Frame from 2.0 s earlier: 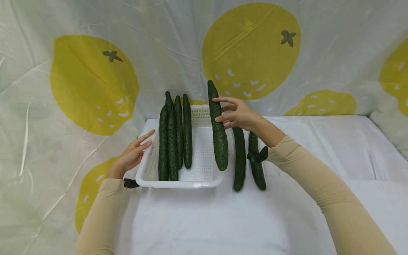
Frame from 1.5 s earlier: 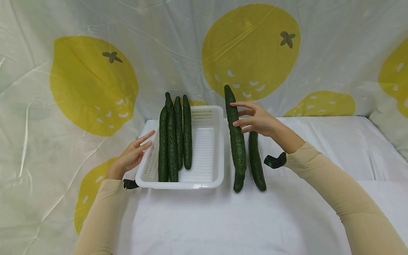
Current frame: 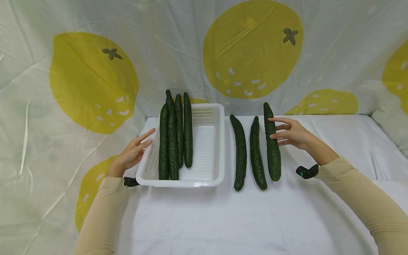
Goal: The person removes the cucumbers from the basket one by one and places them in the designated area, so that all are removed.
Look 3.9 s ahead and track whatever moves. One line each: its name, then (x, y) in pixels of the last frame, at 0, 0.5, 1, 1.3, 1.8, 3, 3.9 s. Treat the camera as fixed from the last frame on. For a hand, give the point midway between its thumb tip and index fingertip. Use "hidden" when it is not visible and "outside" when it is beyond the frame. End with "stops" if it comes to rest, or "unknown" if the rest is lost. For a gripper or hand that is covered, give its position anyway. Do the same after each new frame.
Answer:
right hand: (267, 127) (269, 131) (267, 133) (267, 134) (265, 136) (260, 115) (225, 104)

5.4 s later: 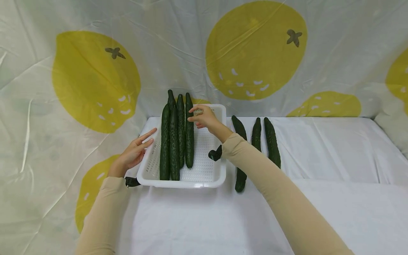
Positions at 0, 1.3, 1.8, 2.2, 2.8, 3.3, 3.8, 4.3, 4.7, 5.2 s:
slender dark green cucumber: (190, 130) (190, 130) (189, 131) (190, 130) (190, 128) (194, 125) (206, 125) (221, 127) (238, 131) (256, 135)
right hand: (184, 115) (182, 121) (182, 123) (182, 122) (183, 118) (189, 113) (201, 111) (216, 113) (233, 115) (251, 120)

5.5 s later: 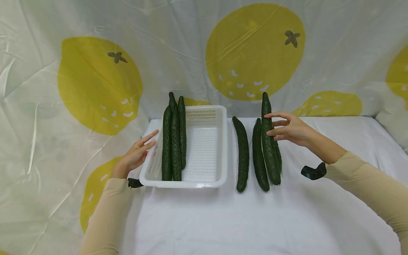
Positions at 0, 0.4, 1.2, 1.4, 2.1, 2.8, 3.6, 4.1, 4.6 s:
slender dark green cucumber: (268, 140) (283, 142) (294, 151) (294, 151) (293, 148) (291, 149) (287, 150) stops
right hand: (263, 124) (277, 128) (287, 137) (287, 138) (285, 136) (284, 138) (280, 138) (280, 138) (277, 127)

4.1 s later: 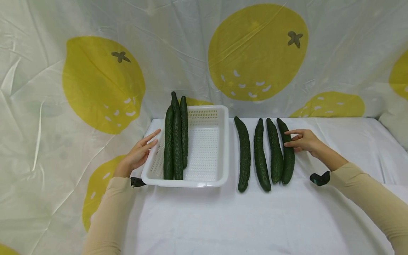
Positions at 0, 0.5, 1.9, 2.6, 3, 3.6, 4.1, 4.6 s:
right hand: (281, 138) (278, 127) (220, 110) (189, 119) (176, 125) (167, 136) stops

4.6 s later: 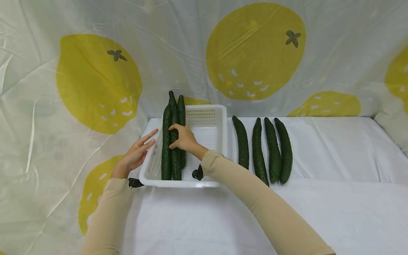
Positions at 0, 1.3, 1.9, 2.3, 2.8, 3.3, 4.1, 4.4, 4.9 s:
straight dark green cucumber: (175, 144) (180, 144) (184, 140) (191, 135) (202, 133) (215, 133) (241, 139) (254, 142) (267, 144)
right hand: (164, 138) (170, 136) (175, 128) (184, 121) (195, 117) (209, 117) (234, 124) (246, 126) (260, 129)

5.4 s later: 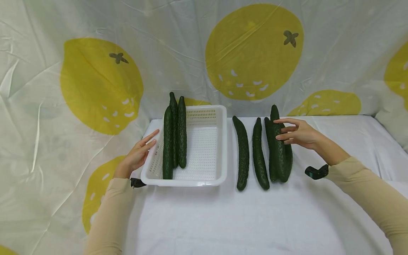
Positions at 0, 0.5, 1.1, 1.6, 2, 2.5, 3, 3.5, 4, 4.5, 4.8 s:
straight dark green cucumber: (279, 145) (290, 145) (299, 148) (303, 149) (302, 150) stops
right hand: (272, 129) (284, 131) (291, 134) (294, 136) (294, 136) (293, 139) (296, 138) (297, 132) (277, 122) (253, 112) (239, 110)

